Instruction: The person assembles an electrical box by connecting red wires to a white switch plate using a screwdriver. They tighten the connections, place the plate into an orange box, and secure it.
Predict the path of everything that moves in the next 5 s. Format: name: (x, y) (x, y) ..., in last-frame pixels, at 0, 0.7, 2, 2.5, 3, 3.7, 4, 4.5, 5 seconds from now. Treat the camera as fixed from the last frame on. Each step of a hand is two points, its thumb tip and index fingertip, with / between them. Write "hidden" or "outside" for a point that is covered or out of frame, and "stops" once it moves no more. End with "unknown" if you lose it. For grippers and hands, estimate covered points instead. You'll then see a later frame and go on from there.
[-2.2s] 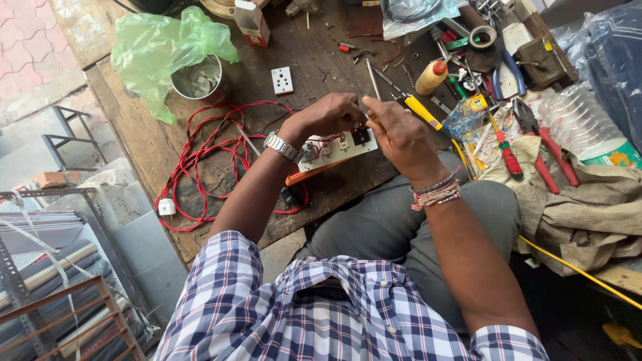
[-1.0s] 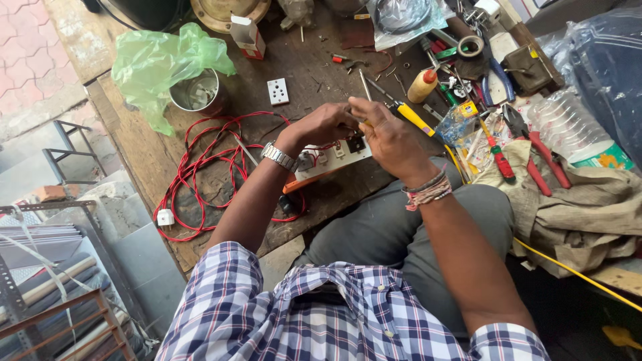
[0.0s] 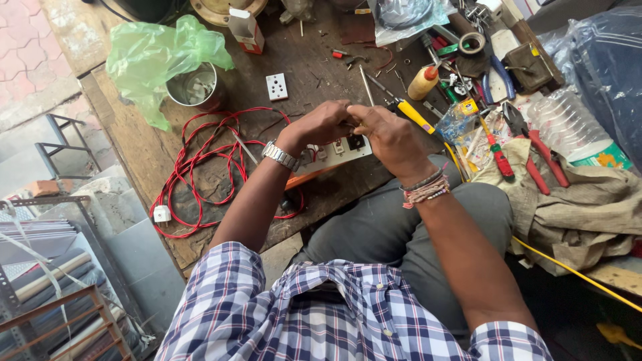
white switch plate: (333, 153) (332, 154) (334, 154) (333, 153) (326, 146) (326, 136) (325, 141) (305, 150) (326, 134)
small yellow-handled screwdriver: hidden (369, 120) (370, 115) (372, 113) (413, 104) (380, 128) (381, 117) (338, 149) (354, 141)
red wire with white plug: (208, 172) (208, 172) (208, 172) (208, 172) (208, 172) (195, 173) stops
left hand: (355, 132)/(354, 122) (353, 133)/(356, 128) (350, 131)/(357, 126) (349, 133)/(354, 128) (317, 101)/(325, 82) (264, 141)/(263, 130) (280, 157)/(271, 123) (259, 151)/(256, 142) (276, 126)/(275, 115)
right hand: (357, 127)/(352, 105) (363, 125)/(357, 98) (360, 122)/(358, 98) (363, 119)/(366, 102) (402, 114)/(410, 82) (362, 129)/(366, 122) (359, 118)/(361, 119) (330, 167)/(322, 121) (348, 154)/(334, 113)

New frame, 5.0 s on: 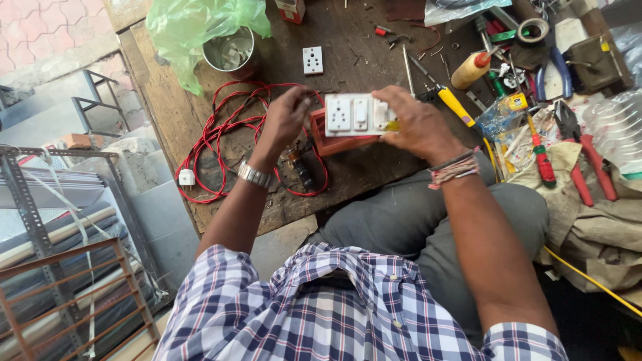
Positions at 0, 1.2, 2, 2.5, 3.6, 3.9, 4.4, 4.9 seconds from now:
white switch plate: (363, 114) (384, 98) (406, 80) (411, 83) (409, 92) (397, 97) (366, 103) (356, 93)
orange electrical box: (349, 135) (333, 114) (356, 96) (356, 96) (376, 98) (363, 99) (348, 107) (341, 98)
small yellow-handled screwdriver: (392, 125) (411, 118) (428, 110) (431, 108) (430, 110) (420, 112) (391, 117) (373, 130)
left hand: (312, 100)/(312, 89) (283, 63)/(284, 58) (318, 105)/(322, 91) (325, 116)/(329, 112) (348, 116)/(344, 115) (340, 100)/(344, 98) (339, 121)/(341, 117) (339, 107)/(338, 89)
right hand: (384, 139)/(376, 93) (394, 130)/(408, 86) (398, 115)/(432, 80) (400, 113)/(431, 87) (400, 113)/(419, 97) (391, 114)/(400, 100) (366, 116)/(368, 107) (350, 132)/(366, 92)

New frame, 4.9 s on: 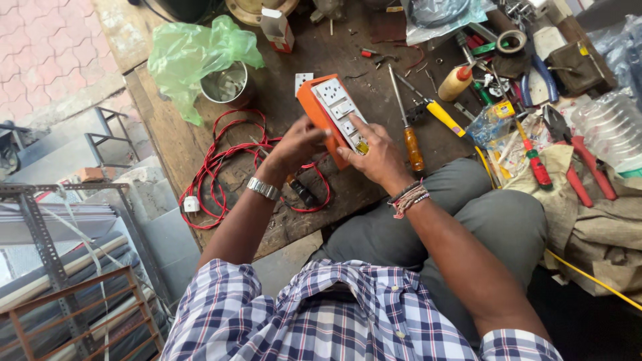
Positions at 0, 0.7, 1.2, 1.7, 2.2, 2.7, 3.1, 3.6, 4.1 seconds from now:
white switch plate: (343, 114) (353, 113) (348, 123) (356, 119) (356, 121) (357, 119) (359, 121) (367, 114) (376, 71)
orange electrical box: (329, 120) (336, 136) (343, 154) (354, 119) (356, 122) (358, 121) (359, 124) (368, 117) (378, 79)
small yellow-handled screwdriver: (362, 147) (382, 140) (378, 144) (379, 141) (380, 137) (382, 146) (391, 140) (382, 139) (373, 153)
left hand: (328, 128)/(327, 110) (327, 122)/(305, 95) (328, 122)/(314, 109) (314, 118)/(319, 105) (329, 124)/(319, 107) (331, 117)/(316, 106) (334, 138)/(314, 124) (340, 128)/(313, 94) (348, 120)/(365, 66)
right hand: (340, 151)/(353, 112) (359, 138)/(366, 122) (349, 153)/(364, 123) (367, 152)/(363, 119) (367, 147)/(367, 113) (385, 146)/(383, 123) (396, 137)/(385, 116) (376, 142)/(378, 105) (378, 147)/(368, 134)

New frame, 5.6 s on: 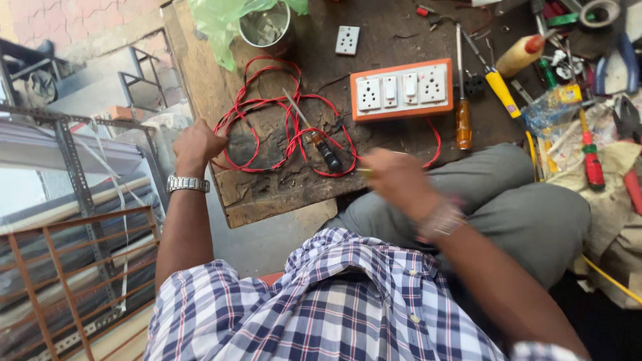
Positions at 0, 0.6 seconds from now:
small yellow-handled screwdriver: (365, 170) (498, 164)
red wire with white plug: (271, 125) (311, 119)
left hand: (218, 140)/(206, 134) (268, 66)/(263, 40)
right hand: (368, 175)/(373, 172) (483, 179)/(490, 150)

